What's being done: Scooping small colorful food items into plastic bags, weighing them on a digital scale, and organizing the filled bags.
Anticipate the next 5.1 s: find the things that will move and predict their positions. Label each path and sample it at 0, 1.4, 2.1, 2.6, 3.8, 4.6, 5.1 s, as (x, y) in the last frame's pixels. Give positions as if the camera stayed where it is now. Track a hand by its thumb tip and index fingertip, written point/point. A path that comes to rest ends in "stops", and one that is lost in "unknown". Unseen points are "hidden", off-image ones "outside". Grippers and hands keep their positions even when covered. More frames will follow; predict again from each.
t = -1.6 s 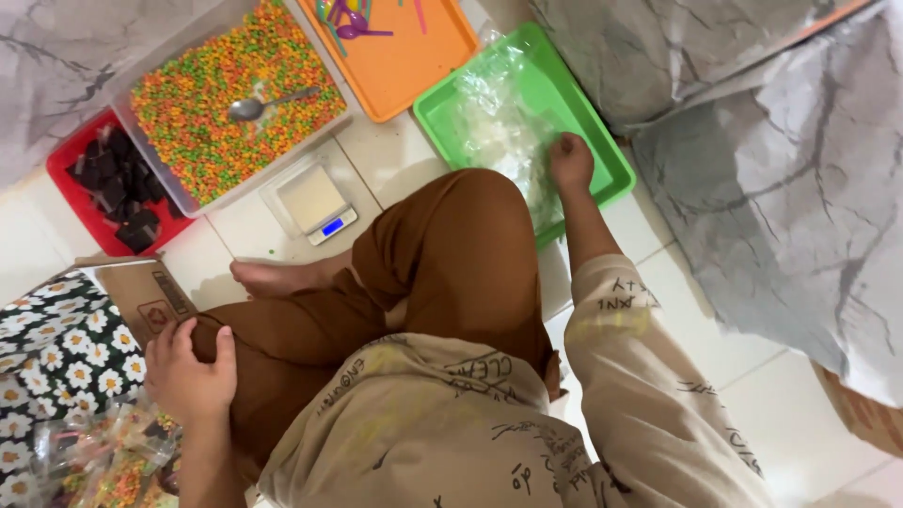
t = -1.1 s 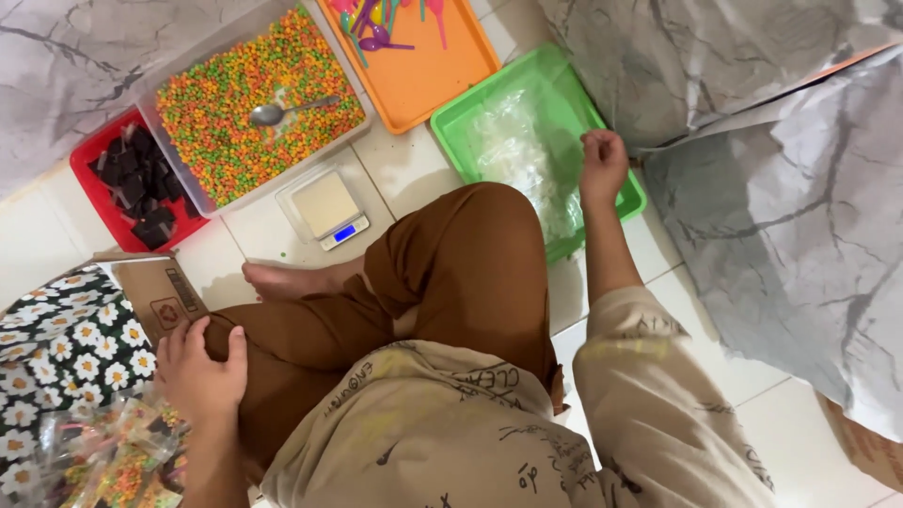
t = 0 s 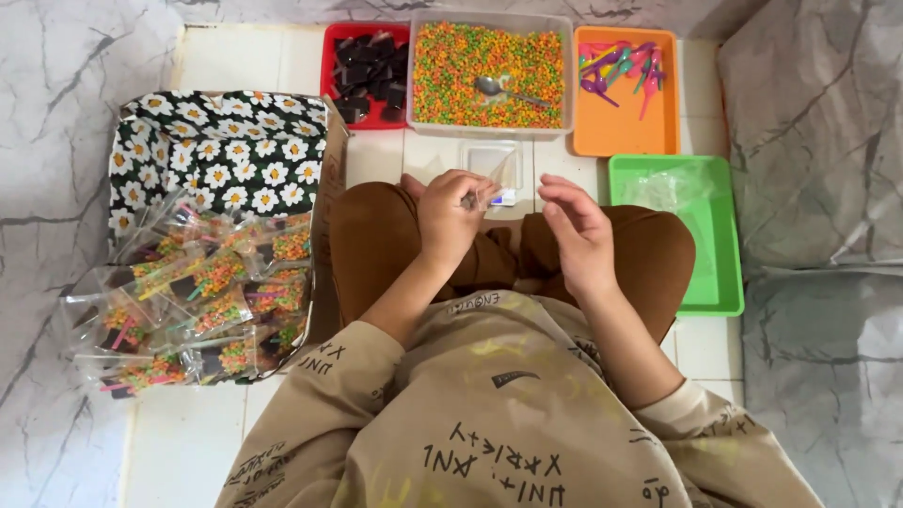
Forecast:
small clear plastic bag: (487, 192) (550, 170) (555, 87) (556, 79) (471, 71) (447, 62) (451, 62)
metal spoon: (508, 93) (508, 93) (508, 93) (508, 93) (509, 103) (489, 82) (495, 58)
pink plastic spoon: (646, 96) (646, 96) (634, 114) (629, 112) hidden hidden hidden
left hand: (501, 186)/(490, 192) (549, 191)/(562, 150) (569, 108)/(559, 69) (573, 98)/(556, 61) (502, 87)/(463, 50) (471, 76)/(435, 41) (467, 75)/(439, 43)
right hand: (545, 206)/(543, 191) (564, 176)/(563, 166) (626, 126)/(632, 135) (627, 126)/(635, 128) (543, 111)/(546, 108) (506, 70)/(499, 73) (531, 43)/(523, 44)

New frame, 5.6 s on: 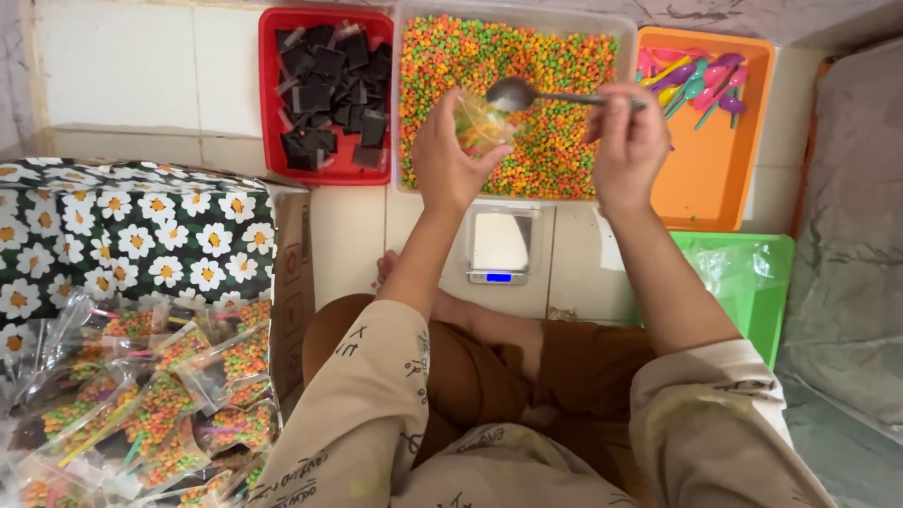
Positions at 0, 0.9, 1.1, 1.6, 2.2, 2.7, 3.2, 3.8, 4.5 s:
small clear plastic bag: (481, 126) (464, 130) (490, 137) (457, 131) (452, 141) (502, 147) (464, 139) (458, 141) (493, 141)
metal spoon: (553, 96) (553, 108) (589, 101) (586, 121) (532, 146) (575, 120) (559, 177) (530, 164) (574, 114)
left hand: (505, 150)/(456, 89) (492, 151)/(450, 96) (512, 162)/(469, 103) (483, 152)/(447, 98) (485, 164)/(435, 108) (521, 174)/(483, 113) (495, 162)/(451, 107) (492, 163)/(442, 108) (517, 166)/(471, 104)
right hand: (616, 97)/(606, 91) (616, 92)/(598, 95) (659, 80)/(643, 84) (634, 110)/(622, 113) (574, 126)/(561, 129) (628, 102)/(617, 101) (613, 178)/(602, 177) (563, 153)/(554, 154) (630, 98)/(618, 97)

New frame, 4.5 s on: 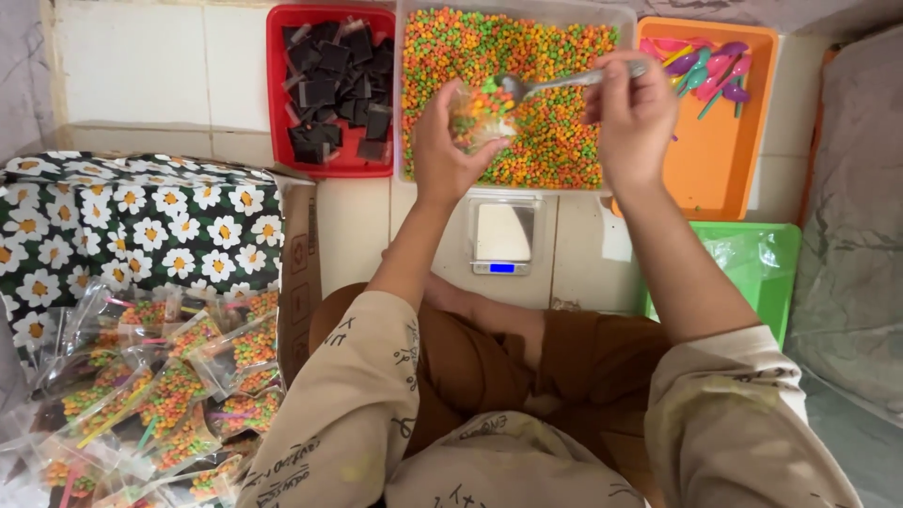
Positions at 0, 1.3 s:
small clear plastic bag: (481, 119) outside
metal spoon: (557, 82) outside
left hand: (506, 143)/(458, 80) outside/(552, 507)
right hand: (613, 66)/(601, 65) (606, 501)/(613, 496)

